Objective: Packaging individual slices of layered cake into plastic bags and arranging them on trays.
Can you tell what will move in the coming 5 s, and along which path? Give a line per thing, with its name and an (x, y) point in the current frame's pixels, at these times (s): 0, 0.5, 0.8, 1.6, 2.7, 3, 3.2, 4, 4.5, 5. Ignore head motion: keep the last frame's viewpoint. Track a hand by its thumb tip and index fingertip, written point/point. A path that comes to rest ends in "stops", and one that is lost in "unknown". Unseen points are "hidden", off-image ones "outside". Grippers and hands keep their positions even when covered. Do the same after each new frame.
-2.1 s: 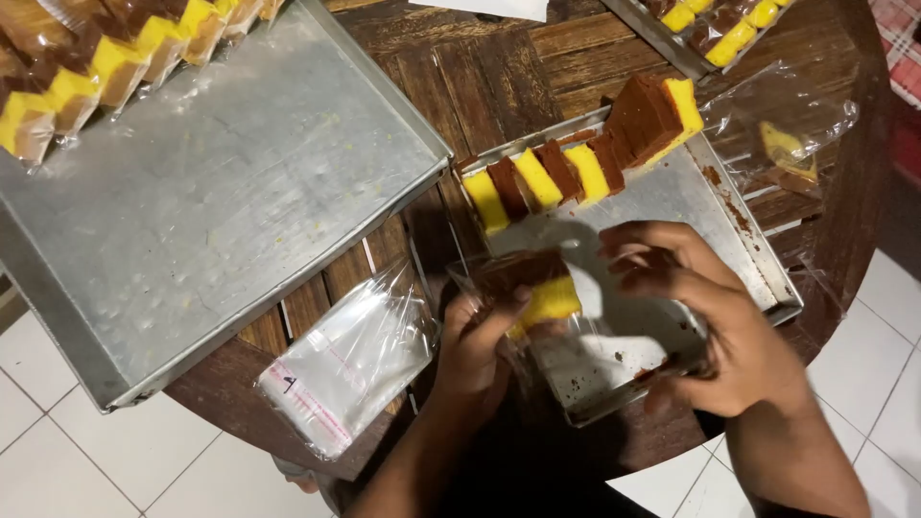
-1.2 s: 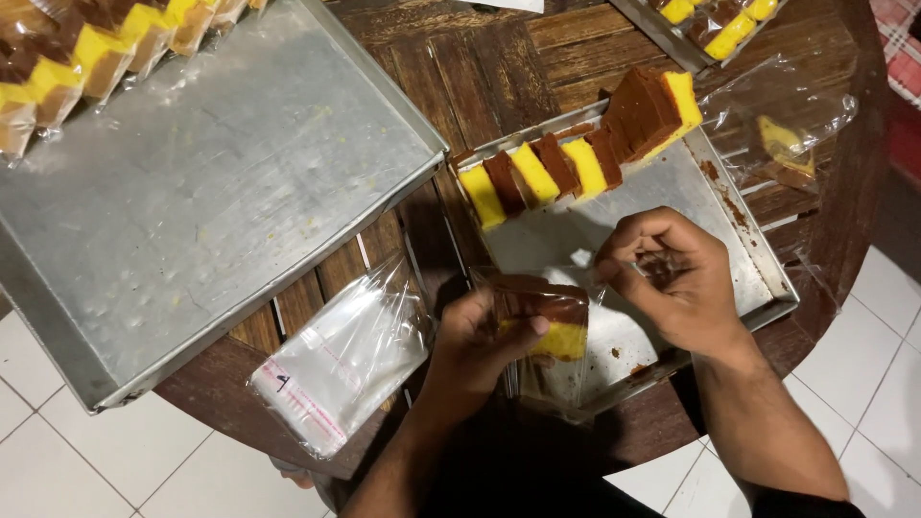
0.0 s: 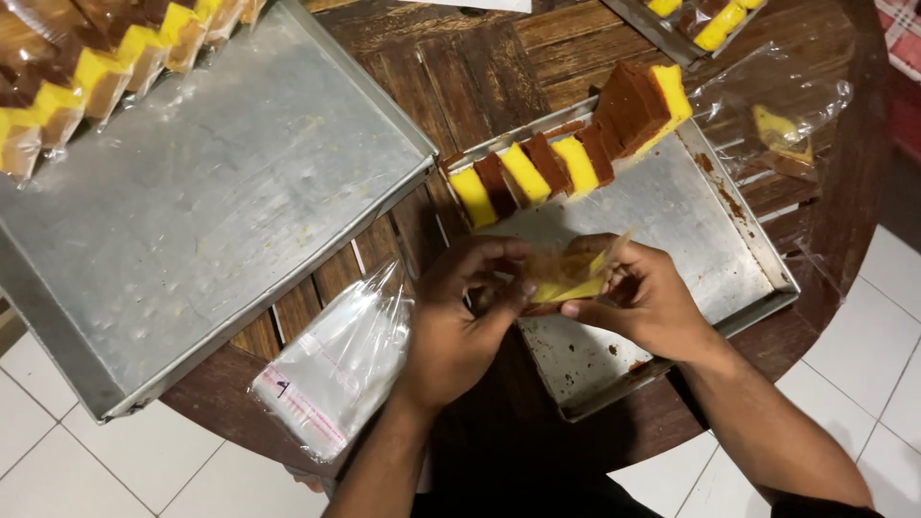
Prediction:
layered cake slice in clear plastic bag: (561, 276) (560, 280) (554, 279) (565, 358) (603, 244) (600, 261) (599, 284) (605, 269) (594, 271) (578, 291)
left hand: (529, 285)/(527, 252) (506, 248)/(518, 246) (502, 232)/(516, 236) (596, 369)/(608, 286) (586, 262)/(583, 260) (599, 257)/(597, 256) (587, 257)/(577, 220) (570, 255)/(570, 258) (563, 258)/(541, 220) (542, 250)/(547, 243)
right hand: (563, 313)/(559, 265) (576, 303)/(568, 250) (573, 333)/(571, 270) (618, 286)/(605, 289) (613, 293)/(603, 248) (593, 318)/(592, 219) (596, 310)/(589, 246) (589, 312)/(585, 240) (594, 313)/(589, 246) (591, 300)/(578, 263)

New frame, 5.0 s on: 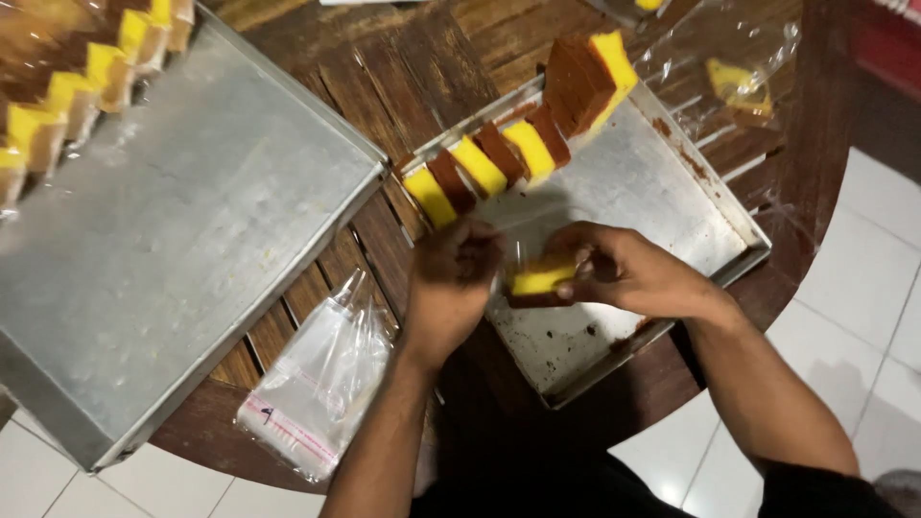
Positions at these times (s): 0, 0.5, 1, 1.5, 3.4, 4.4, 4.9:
layered cake slice in clear plastic bag: (541, 279) (526, 281) (499, 278) (495, 272) (511, 248) (564, 403) (554, 282)
left hand: (498, 244)/(503, 236) (487, 249)/(486, 244) (481, 246)/(477, 240) (484, 250)/(485, 238) (480, 239)/(483, 232) (588, 408)/(601, 388) (479, 279)/(500, 254)
right hand: (555, 286)/(541, 250) (543, 229)/(548, 166) (482, 240)/(472, 237) (475, 242)/(470, 237) (917, 232)/outside (585, 389)/(543, 359) (573, 305)/(553, 264)

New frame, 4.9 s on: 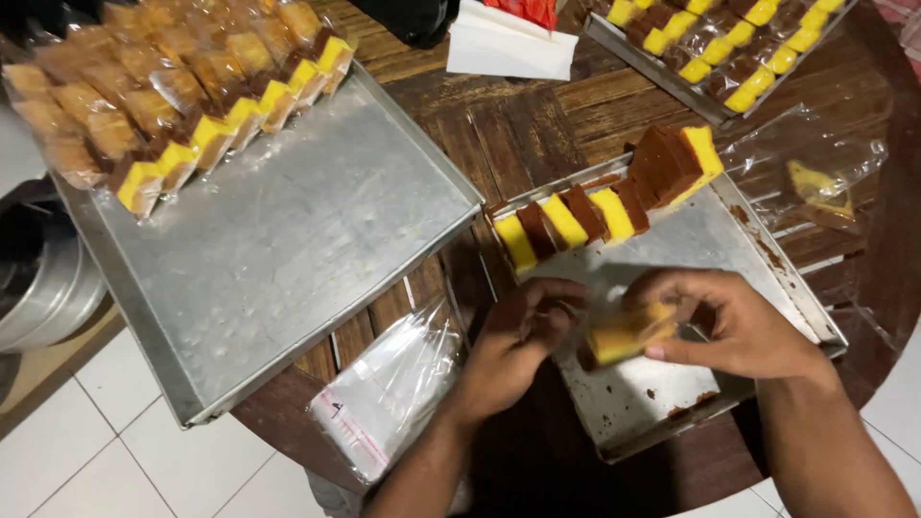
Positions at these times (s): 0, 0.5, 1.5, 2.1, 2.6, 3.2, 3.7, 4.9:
layered cake slice in clear plastic bag: (630, 332) (629, 296) (593, 306) (611, 311) (631, 311) (632, 266) (614, 306) (620, 304)
left hand: (569, 314)/(587, 296) (591, 283)/(592, 274) (554, 332)/(563, 332) (568, 297)/(582, 295) (581, 284)/(591, 280) (593, 272)/(598, 272) (575, 336)/(577, 339) (583, 328)/(578, 334)
right hand: (645, 357)/(632, 315) (640, 316)/(646, 295) (628, 350)/(621, 345) (659, 333)/(659, 330) (687, 309)/(688, 310) (689, 292)/(694, 297) (660, 359)/(650, 351) (658, 338)/(654, 326)

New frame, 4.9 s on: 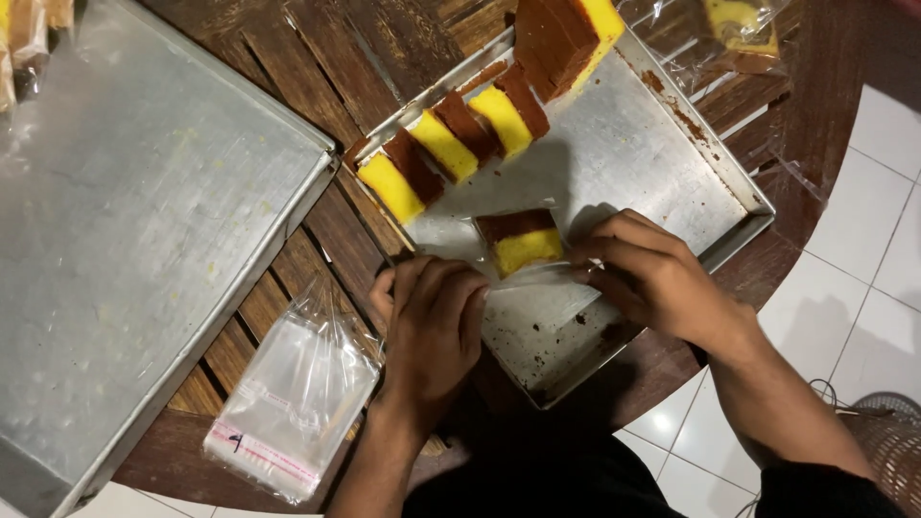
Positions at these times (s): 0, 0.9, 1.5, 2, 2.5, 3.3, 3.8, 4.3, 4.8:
layered cake slice in clear plastic bag: (522, 243) (516, 245) (515, 244) (524, 262) (527, 238) (521, 264) stops
left hand: (484, 285)/(482, 290) (475, 277)/(478, 278) (486, 286)/(492, 285) (467, 257)/(479, 250) (475, 273)/(480, 273) (476, 293)/(462, 273) (471, 298)/(476, 302) (476, 297)/(479, 291) (480, 294)/(469, 278)
right hand: (571, 273)/(563, 261) (558, 261)/(551, 266) (572, 257)/(570, 272) (598, 248)/(592, 257) (595, 260)/(587, 269) (571, 273)/(567, 285) (569, 268)/(571, 284) (569, 264)/(578, 288) (575, 251)/(589, 250)

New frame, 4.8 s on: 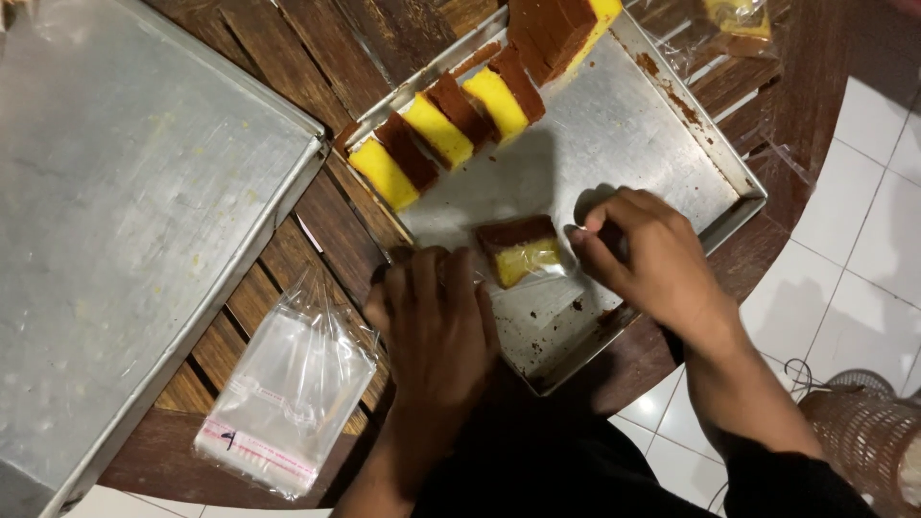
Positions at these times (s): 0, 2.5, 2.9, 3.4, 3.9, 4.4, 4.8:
layered cake slice in clear plastic bag: (521, 252) (521, 252) (543, 246) (532, 248) (413, 390) (334, 414) (312, 429)
left hand: (480, 282)/(469, 266) (563, 143)/(576, 21) (547, 277)/(516, 201) (551, 275)/(516, 235) (427, 438)/(380, 380) (348, 454)/(314, 400) (285, 419)/(328, 360)
right hand: (575, 237)/(588, 237) (641, 137)/(638, 104) (543, 298)/(509, 228) (554, 276)/(529, 236) (469, 357)/(432, 301) (377, 423)/(356, 328) (388, 471)/(357, 448)

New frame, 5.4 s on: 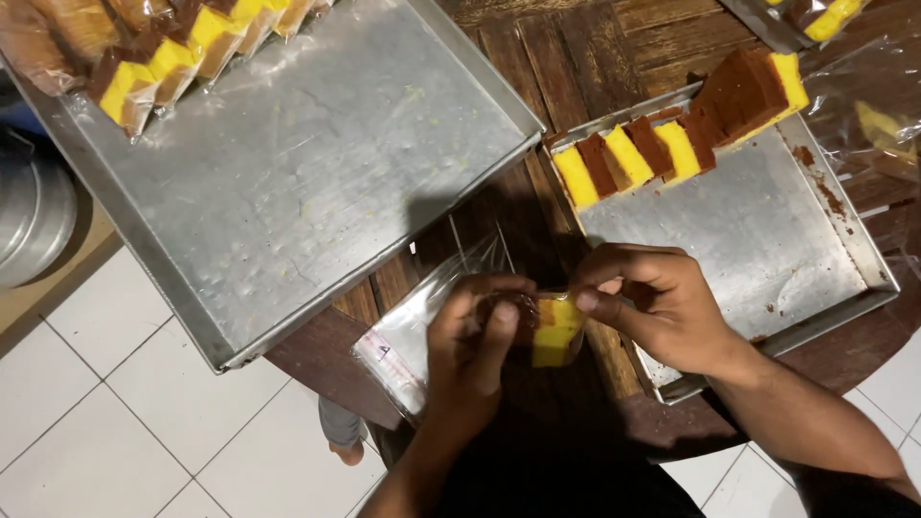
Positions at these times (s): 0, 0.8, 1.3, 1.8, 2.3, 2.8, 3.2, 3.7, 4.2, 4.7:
layered cake slice in clear plastic bag: (544, 328) (547, 321) (550, 324) (559, 314) (554, 317) (575, 296) (530, 288) (428, 290) (322, 279) (340, 262)
left hand: (512, 304)/(527, 286) (507, 292)/(526, 291) (526, 304)/(536, 289) (573, 326)/(551, 297) (574, 334)/(545, 286) (558, 345)/(526, 286) (511, 318)/(487, 280) (424, 308)/(404, 274) (298, 281)/(296, 272) (304, 237)/(300, 247)
right hand: (579, 298)/(575, 295) (563, 308)/(557, 293) (557, 309)/(556, 299) (568, 311)/(571, 277) (574, 306)/(578, 272) (619, 254)/(640, 230) (604, 260)/(630, 235) (502, 304)/(484, 234) (396, 278)/(384, 214) (398, 267)/(378, 213)

